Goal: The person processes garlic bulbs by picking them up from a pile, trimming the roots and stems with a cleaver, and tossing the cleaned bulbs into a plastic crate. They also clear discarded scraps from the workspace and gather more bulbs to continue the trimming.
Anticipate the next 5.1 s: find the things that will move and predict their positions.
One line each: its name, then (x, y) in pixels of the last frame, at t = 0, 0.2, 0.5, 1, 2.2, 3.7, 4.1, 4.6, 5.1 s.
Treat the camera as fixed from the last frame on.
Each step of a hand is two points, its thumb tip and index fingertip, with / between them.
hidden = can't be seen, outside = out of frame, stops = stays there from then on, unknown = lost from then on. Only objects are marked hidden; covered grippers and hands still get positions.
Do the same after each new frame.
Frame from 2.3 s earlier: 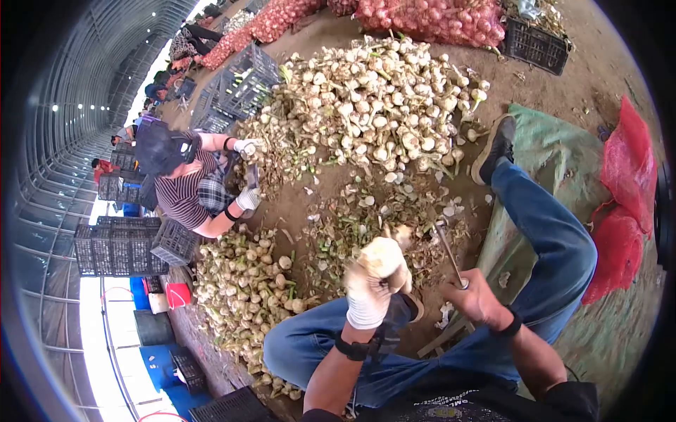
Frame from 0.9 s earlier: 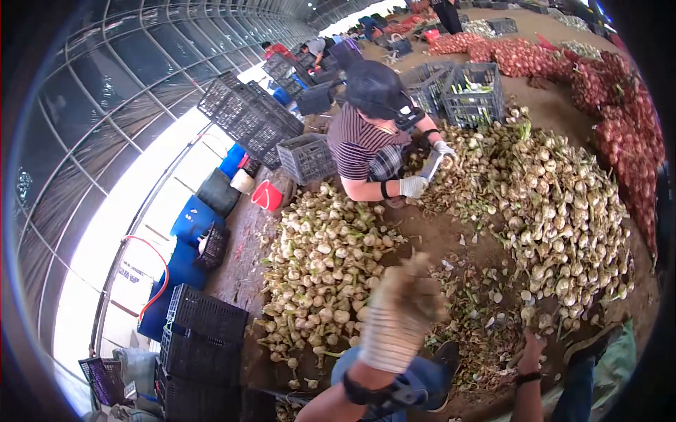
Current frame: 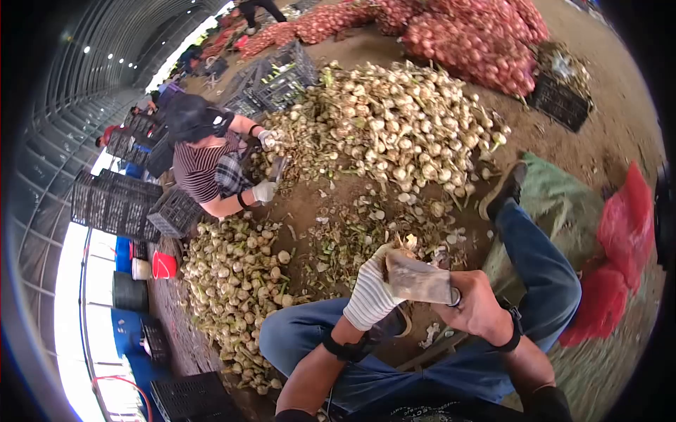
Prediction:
steel cleaver: (420, 282) (404, 290) (399, 299) (448, 262) (430, 189) (431, 286) (438, 273) (421, 267) (460, 191)
garlic bulb: (400, 256) (407, 267) (411, 274) (360, 245) hidden hidden hidden hidden hidden
garlic bulb: hidden hidden hidden hidden (420, 211) (405, 276) (363, 249) (156, 286) hidden
left hand: (417, 281)/(404, 249) (421, 300)/(408, 258) (425, 306)/(413, 263) (345, 247)/(374, 228) (275, 229)/(295, 216) (423, 295)/(411, 261) (341, 244)/(375, 228) (165, 291)/(169, 252) (257, 220)/(274, 207)
right hand: (436, 298)/(434, 286) (428, 308)/(430, 298) (427, 314)/(429, 304) (425, 300)/(429, 313) (422, 210)/(432, 222) (437, 310)/(437, 311) (420, 310)/(420, 323) (417, 288)/(424, 301) (448, 212)/(452, 219)

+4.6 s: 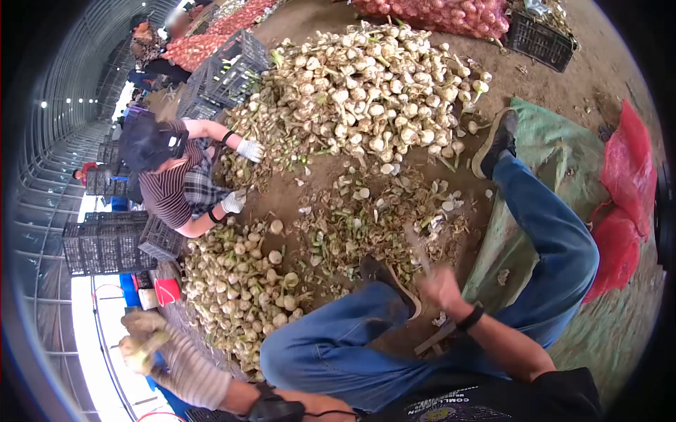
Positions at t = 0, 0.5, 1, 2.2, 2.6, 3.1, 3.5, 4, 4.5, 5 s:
steel cleaver: (418, 250) (448, 152) (419, 261) (442, 268) (430, 260) (433, 184) (429, 132) (452, 192) (429, 283) (454, 253)
garlic bulb: hidden hidden (386, 232) (356, 280) (337, 274) (150, 338) hidden hidden hidden hidden
garlic bulb: hidden hidden hidden hidden hidden hidden hidden (410, 211) (425, 258) (397, 289)
left hand: (147, 356)/(138, 314) (208, 259)/(225, 235) (393, 243)/(387, 223) (357, 301)/(371, 271) (316, 277)/(319, 248) (165, 340)/(164, 302) (167, 298)/(172, 277) (384, 244)/(370, 219) (438, 290)/(423, 250) (412, 296)/(399, 266)
right hand: (418, 275)/(428, 287) (439, 177)/(445, 184) (406, 278)/(406, 270) (447, 304)/(451, 303) (406, 313)/(411, 327) (424, 207)/(431, 217) (412, 148)/(415, 159) (409, 242)/(410, 238) (457, 297)/(459, 286) (465, 282)/(471, 283)

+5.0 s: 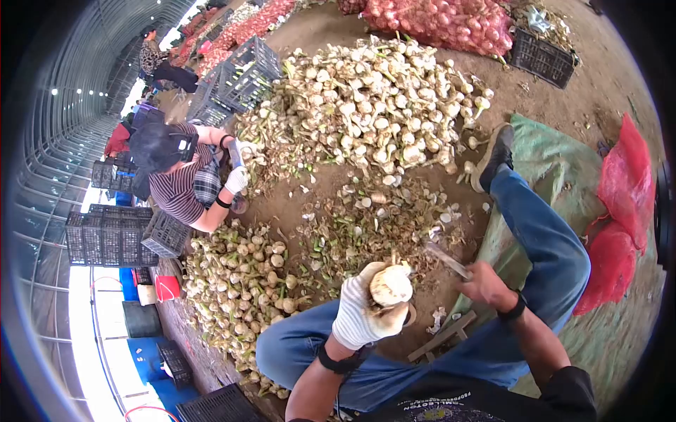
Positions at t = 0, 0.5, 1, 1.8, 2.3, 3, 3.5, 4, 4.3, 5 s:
steel cleaver: (447, 260) (400, 269) (476, 222) (517, 176) (519, 181) (521, 183) (514, 182) (469, 187) (395, 194) (444, 168)
garlic bulb: (390, 286) (333, 261) hidden hidden hidden hidden hidden hidden hidden hidden
garlic bulb with long stem: hidden hidden hidden (416, 155) (413, 205) (413, 205) (416, 208) stops
large garlic bulb: hidden hidden hidden hidden (382, 179) (355, 195) stops
left hand: (403, 293)/(392, 265) (311, 264)/(317, 237) (245, 261)/(232, 245) (412, 166)/(399, 154) (377, 193)/(371, 197) (397, 203)/(392, 187) (415, 198)/(409, 184) (358, 183)/(354, 182) (350, 183)/(346, 182) (386, 198)/(373, 184)
right hand: (455, 287)/(461, 288) (383, 318)/(395, 328) (455, 259)/(462, 275) (498, 202)/(503, 216) (501, 206)/(506, 220) (503, 210)/(507, 221) (497, 207)/(502, 222) (456, 206)/(459, 211) (407, 208)/(417, 207) (430, 194)/(431, 199)

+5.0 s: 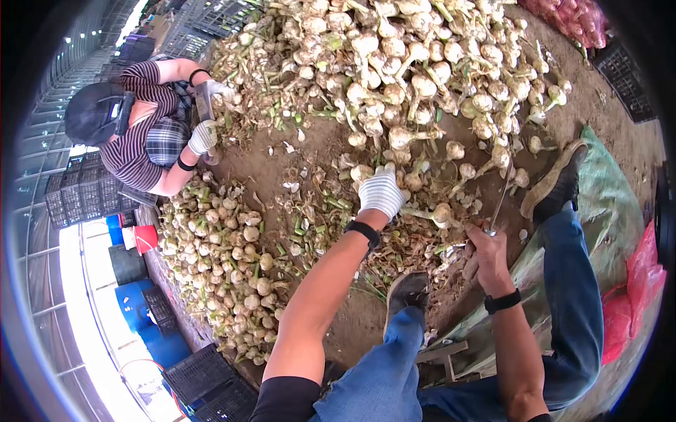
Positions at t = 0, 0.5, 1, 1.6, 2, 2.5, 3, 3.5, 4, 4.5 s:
steel cleaver: (503, 192) (476, 207) (456, 253) (462, 238) (464, 231) (467, 223) (439, 192) (513, 200) (515, 211) (523, 202)
bunch of garlic bulbs: (407, 186) (401, 223) (401, 243) outside (247, 420) hidden hidden hidden hidden hidden
garlic bulb with long stem: (443, 215) (443, 215) (443, 215) (443, 215) (443, 215) (443, 215) (464, 220) (488, 226) (481, 233) (484, 227)
garlic stem and skin scraps: (375, 243) (375, 243) (375, 243) (375, 243) (375, 243) (318, 248) (349, 235) (334, 255) (364, 227) (370, 232)
left hand: (401, 192)/(386, 164) (404, 231)/(402, 209) (376, 247)/(397, 232) outside/(257, 421) (233, 411)/(244, 410) (320, 255)/(300, 234) (368, 254)/(348, 229) (331, 289)/(315, 272) (367, 233)/(350, 214) (269, 189)/(258, 185)
right hand: (472, 224)/(470, 231) (442, 236)/(441, 239) (425, 290)/(426, 286) (458, 307)/(454, 301) (467, 294)/(465, 301) (445, 254)/(457, 245) (444, 222)/(454, 204) (486, 234)/(496, 219) (481, 239)/(488, 223) (486, 228)/(492, 216)

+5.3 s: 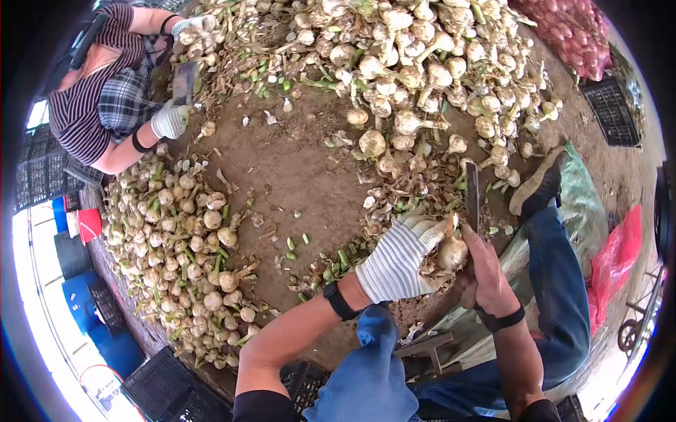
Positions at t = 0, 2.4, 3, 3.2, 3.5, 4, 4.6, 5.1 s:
steel cleaver: (472, 197) (431, 260) (471, 195) (454, 205) (415, 277) (453, 257) (398, 261) (454, 240)
garlic bulb with long stem: (452, 253) (98, 309) hidden hidden hidden hidden hidden hidden
large garlic bulb: (372, 143) (372, 143) (414, 236) (409, 248) (407, 256) (381, 283) (251, 249) hidden
left hand: (439, 281)/(449, 216) (303, 149)/(300, 139) (415, 261)/(408, 216) (427, 274)/(413, 227) (426, 288)/(410, 238) (390, 263)/(398, 250) (251, 254)/(276, 218) (399, 173)/(384, 160)
right hand: (472, 228)/(449, 251) (417, 294)/(416, 305) (444, 224)/(425, 232) (431, 243)/(427, 247) (434, 296)/(441, 291) (454, 290)/(460, 293) (393, 298)/(397, 308) (433, 267)/(431, 277)

